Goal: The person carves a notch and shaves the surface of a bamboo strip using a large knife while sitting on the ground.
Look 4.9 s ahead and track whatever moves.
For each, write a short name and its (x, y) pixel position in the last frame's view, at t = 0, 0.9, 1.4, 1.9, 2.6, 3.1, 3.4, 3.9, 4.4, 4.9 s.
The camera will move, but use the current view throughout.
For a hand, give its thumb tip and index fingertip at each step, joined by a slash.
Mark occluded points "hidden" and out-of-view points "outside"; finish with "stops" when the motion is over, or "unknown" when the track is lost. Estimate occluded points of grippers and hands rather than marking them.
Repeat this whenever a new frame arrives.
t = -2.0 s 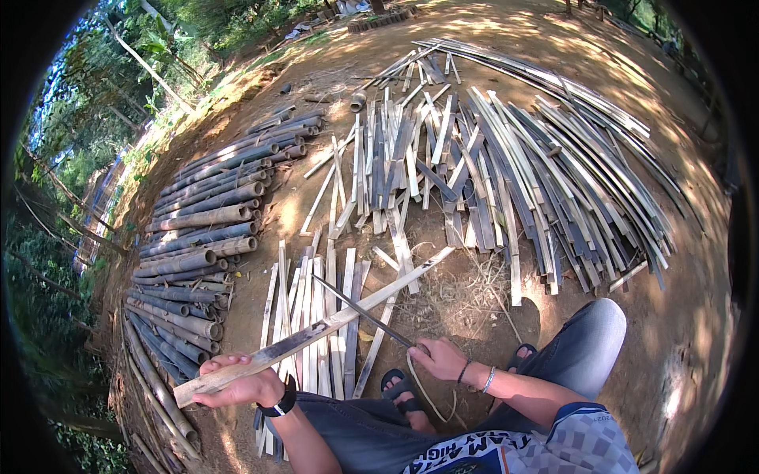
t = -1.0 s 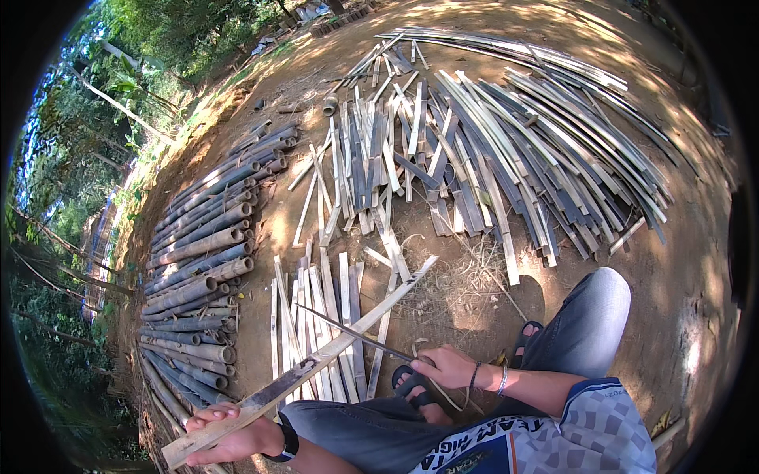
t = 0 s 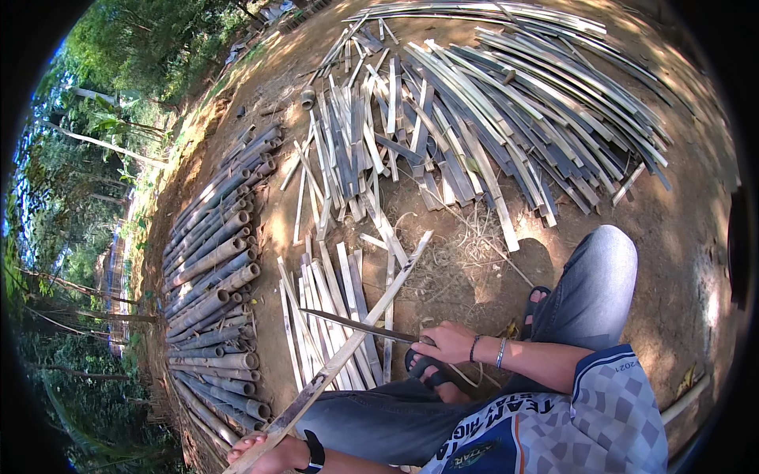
large knife: (363, 327) (388, 290) (388, 284) (398, 272) (373, 301) (390, 293) (416, 263) (418, 261) (419, 257) (407, 271)
bamboo strip with dark patch: (344, 352) (347, 346) (344, 342) (345, 340) (343, 341) (343, 338) stops
left hand: outside/(235, 453) outside/(233, 450) outside/(228, 446) outside/(228, 442) outside/(226, 441) outside/(225, 441) outside/(223, 440) stops
right hand: (414, 345)/(431, 347) (422, 321)/(433, 326) (420, 317)/(433, 324) (425, 306)/(440, 316) (416, 329)/(430, 333) (418, 319)/(431, 326) (434, 291)/(449, 303) (438, 287)/(451, 303) (437, 287)/(449, 301) (430, 295)/(441, 302)

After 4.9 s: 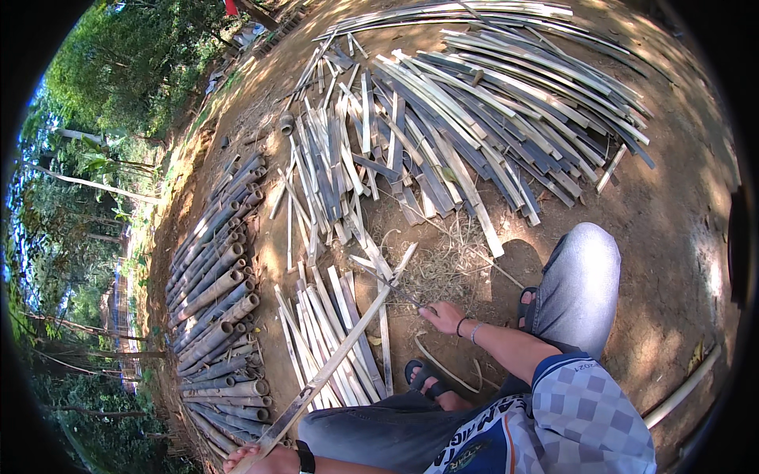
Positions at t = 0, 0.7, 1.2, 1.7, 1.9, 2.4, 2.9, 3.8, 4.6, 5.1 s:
large knife: (395, 288) (400, 280) (418, 267) (410, 277) (435, 262) (423, 275) (427, 293) (355, 265) (338, 271) (359, 275)
bamboo strip with dark patch: (334, 358) (336, 351) (333, 350) (326, 357) (331, 352) (306, 385) (254, 432) hidden hidden hidden
left hand: outside/(229, 461) outside/(223, 459) outside/(209, 452) outside/(215, 454) outside/(221, 439) outside/(228, 446) outside (253, 431)/(249, 418) (478, 392)/(461, 331) (542, 410)/(540, 353)
right hand: (419, 309)/(433, 314) (421, 301)/(433, 309) (427, 287)/(435, 306) (417, 294)/(431, 305) (439, 280)/(449, 294) (429, 296)/(444, 308) (459, 306)/(466, 331) (411, 275)/(415, 270) (369, 269)/(375, 266) (388, 271)/(392, 268)

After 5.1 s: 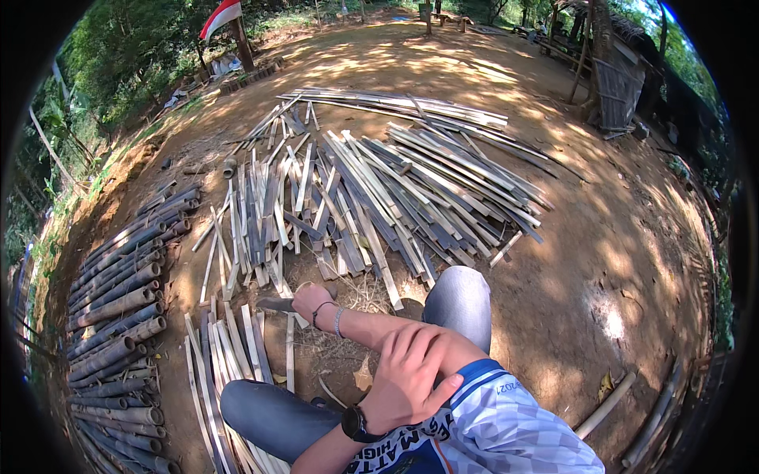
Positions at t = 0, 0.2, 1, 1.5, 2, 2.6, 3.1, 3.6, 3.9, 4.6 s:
large knife: (280, 305) (283, 305) (288, 309) (294, 306) (293, 306) (290, 310) (400, 209) (425, 212) (428, 215) (416, 206)
pale bamboo strip: hidden hidden hidden hidden hidden hidden hidden (371, 193) (365, 195) (352, 191)
left hand: (447, 368)/(436, 330) (438, 337)/(428, 326) (484, 348)/(464, 352) (494, 358)/(474, 357) (490, 355)/(470, 355) (491, 356)/(466, 357) (341, 225)/(336, 233) (396, 246)/(396, 235) (395, 246)/(392, 241) (366, 227)/(367, 220)
right hand: (305, 305)/(308, 304) (314, 312)/(316, 311) (328, 340)/(333, 329) (331, 343)/(339, 332) (331, 344)/(337, 333) (330, 344)/(339, 333) (384, 275)/(393, 272) (403, 267)/(411, 265) (406, 266)/(414, 262) (398, 262)/(404, 259)

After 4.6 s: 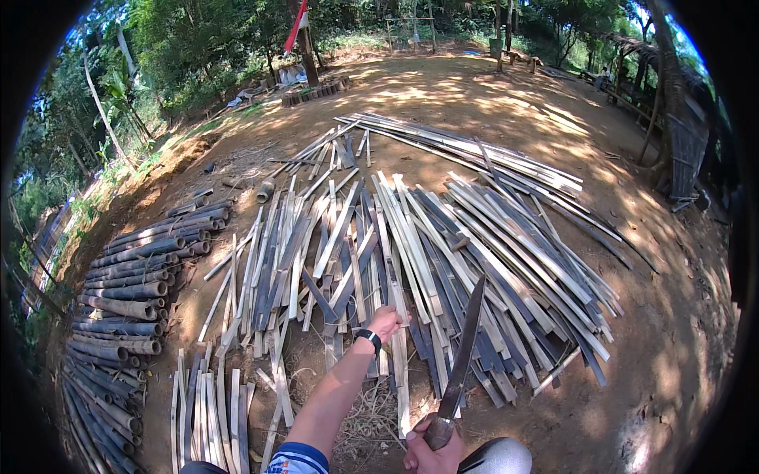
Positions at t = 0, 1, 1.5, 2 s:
large knife: (463, 353) (367, 373) (333, 375) (367, 370)
pale bamboo strip: (390, 267) outside outside (134, 451)
right hand: (409, 434)/(419, 433) (340, 424)/(351, 427) (312, 419)/(325, 422) (338, 419)/(351, 422)

